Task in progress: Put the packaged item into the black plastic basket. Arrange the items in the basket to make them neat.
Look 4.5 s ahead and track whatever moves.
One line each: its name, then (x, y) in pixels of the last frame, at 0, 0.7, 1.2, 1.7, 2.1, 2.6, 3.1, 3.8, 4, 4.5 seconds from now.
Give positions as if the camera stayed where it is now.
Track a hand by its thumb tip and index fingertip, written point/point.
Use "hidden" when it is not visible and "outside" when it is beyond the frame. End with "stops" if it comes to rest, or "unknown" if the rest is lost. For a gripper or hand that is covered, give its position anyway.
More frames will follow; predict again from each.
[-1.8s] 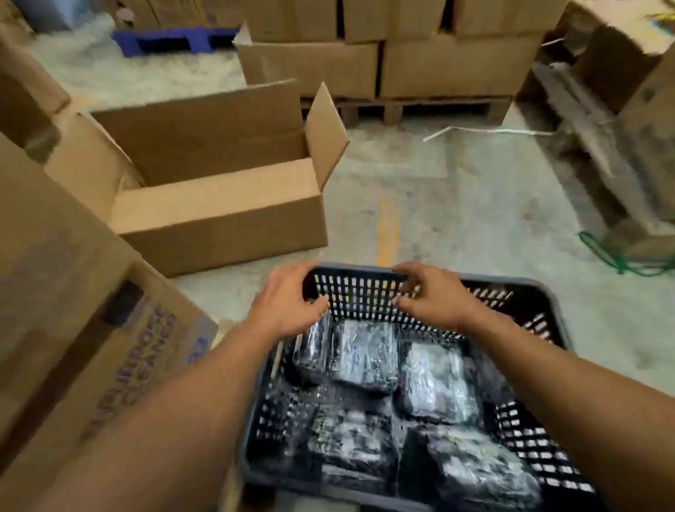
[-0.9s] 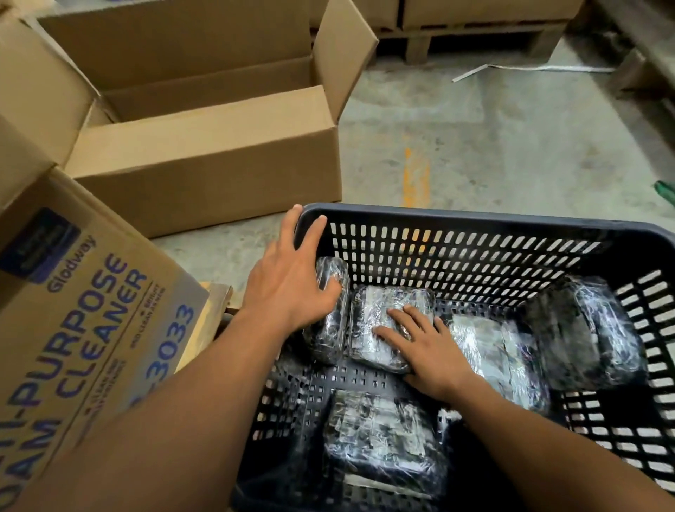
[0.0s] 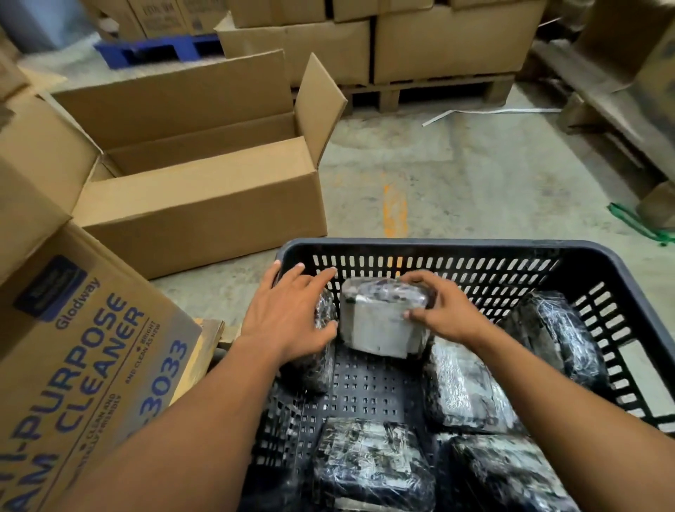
black plastic-wrapped parcel with white label: (385, 317) (399, 330) (370, 345) (376, 359) (376, 359) (376, 359) hidden hidden hidden hidden
black plastic-wrapped parcel with white label: (316, 354) (316, 354) (316, 354) (325, 330) (338, 341) (396, 312) (379, 340) (375, 350) (366, 347) (342, 345)
left hand: (340, 320)/(334, 261) (347, 263)/(332, 238) (302, 290)/(275, 240) (299, 286)/(278, 241) (301, 292)/(294, 244) (381, 310)/(349, 263) (324, 258)/(308, 223) (306, 300)/(285, 243) stops
right hand: (408, 315)/(397, 283) (414, 323)/(433, 279) (395, 340)/(413, 321) (307, 344)/(339, 295) (337, 344)/(361, 305) (423, 330)/(418, 291) (392, 339)/(403, 307) (389, 349)/(421, 340) (379, 344)/(411, 331) (366, 344)/(383, 324)

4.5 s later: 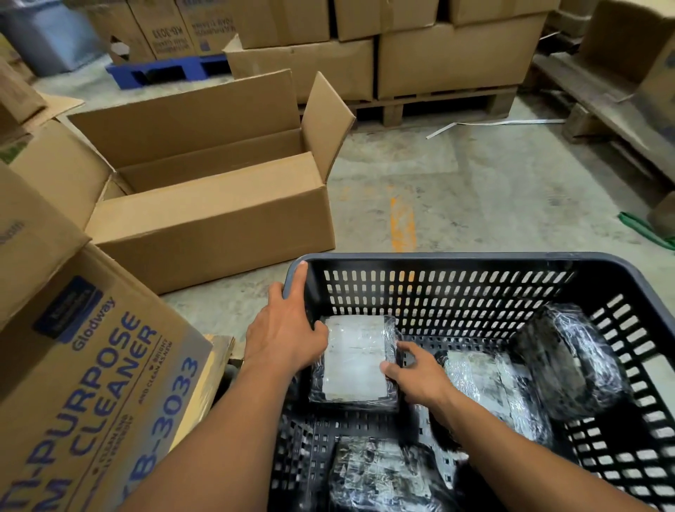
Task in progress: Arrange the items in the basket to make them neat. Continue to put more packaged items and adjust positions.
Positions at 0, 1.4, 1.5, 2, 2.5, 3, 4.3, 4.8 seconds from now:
black plastic-wrapped parcel with white label: (388, 476) (388, 434) (391, 432) (418, 392) (419, 367) (365, 345) (354, 347) (354, 347)
black plastic-wrapped parcel with white label: (494, 396) (494, 396) (494, 396) (494, 396) (494, 396) (494, 396) (515, 384) (502, 345)
left hand: (319, 318)/(298, 260) (347, 408)/(364, 391) (353, 414)/(363, 385) (402, 360)/(393, 337) (379, 329)/(375, 307) (337, 320)/(338, 284) (388, 337)/(367, 294) (459, 327)/(408, 295)
right hand: (379, 360)/(395, 339) (404, 444)/(390, 393) (403, 435)/(389, 386) (431, 349)/(420, 311) (432, 346)/(432, 328) (380, 329)/(398, 313) (450, 374)/(473, 346) (515, 304)/(520, 275)

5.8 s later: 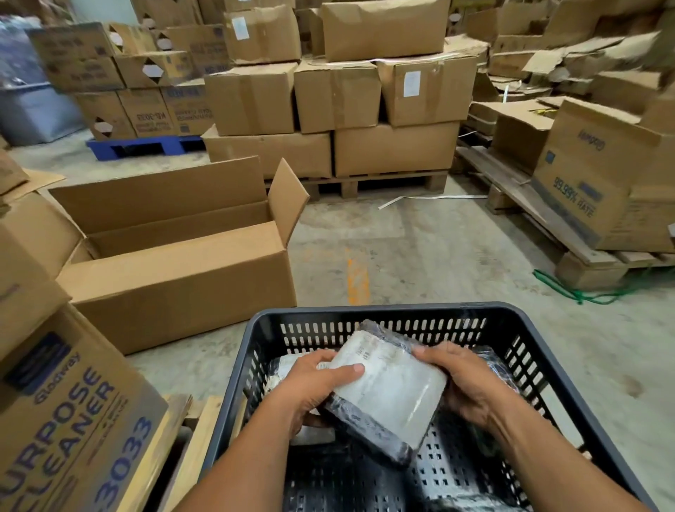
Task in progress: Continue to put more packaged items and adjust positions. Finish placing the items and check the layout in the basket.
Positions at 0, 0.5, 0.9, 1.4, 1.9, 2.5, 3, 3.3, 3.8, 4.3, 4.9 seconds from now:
black plastic-wrapped parcel with white label: (384, 392) (416, 391) (390, 393) (397, 397) (410, 442) (410, 442) (410, 442) (410, 442) (410, 442) (410, 442) hidden
black plastic-wrapped parcel with white label: (491, 380) (491, 380) (491, 380) (491, 380) (482, 400) (424, 401) (406, 369) (405, 366) (406, 378) (418, 402) (392, 403)
left hand: (367, 369)/(349, 357) (336, 374)/(309, 345) (334, 394)/(311, 354) (335, 392)/(311, 352) (365, 391)/(340, 343) (398, 366)/(378, 344) (391, 382)/(374, 352) (378, 340)/(368, 341) (374, 343)/(363, 325) (339, 394)/(320, 355) (338, 391)/(317, 350)
right hand: (410, 363)/(426, 361) (415, 387)/(427, 330) (402, 410)/(421, 370) (400, 409)/(423, 377) (470, 397)/(472, 351) (438, 352)/(437, 352) (448, 321)/(447, 372) (410, 319)/(404, 300) (419, 372)/(424, 344) (427, 393)/(446, 371) (400, 388)/(421, 377)

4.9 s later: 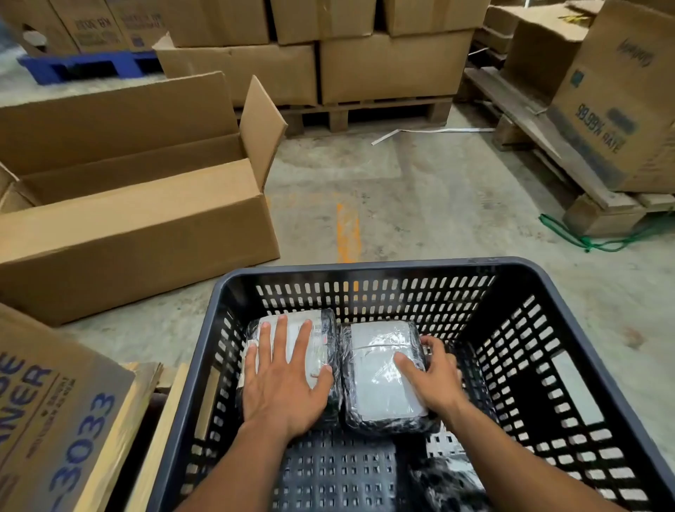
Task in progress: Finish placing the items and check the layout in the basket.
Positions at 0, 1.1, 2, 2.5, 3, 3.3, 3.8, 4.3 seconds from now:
black plastic-wrapped parcel with white label: (386, 376) (374, 404) (374, 404) (374, 404) (374, 404) (374, 404) hidden hidden
black plastic-wrapped parcel with white label: (451, 485) (485, 479) (427, 378) (402, 377) (421, 358) (410, 361) (385, 363) (388, 366)
left hand: (324, 361)/(300, 315) (361, 358)/(336, 316) (402, 355)/(365, 330) (380, 341)/(366, 316) (330, 360)/(302, 316) (329, 361)/(303, 318) (328, 358)/(302, 315) (315, 365)/(302, 322)
right hand: (394, 352)/(417, 337) (463, 447)/(463, 429) (439, 327)/(431, 333) (427, 360)/(430, 344) (432, 346)/(438, 312) (419, 351)/(430, 317) (396, 338)/(424, 310) (421, 352)/(399, 310)

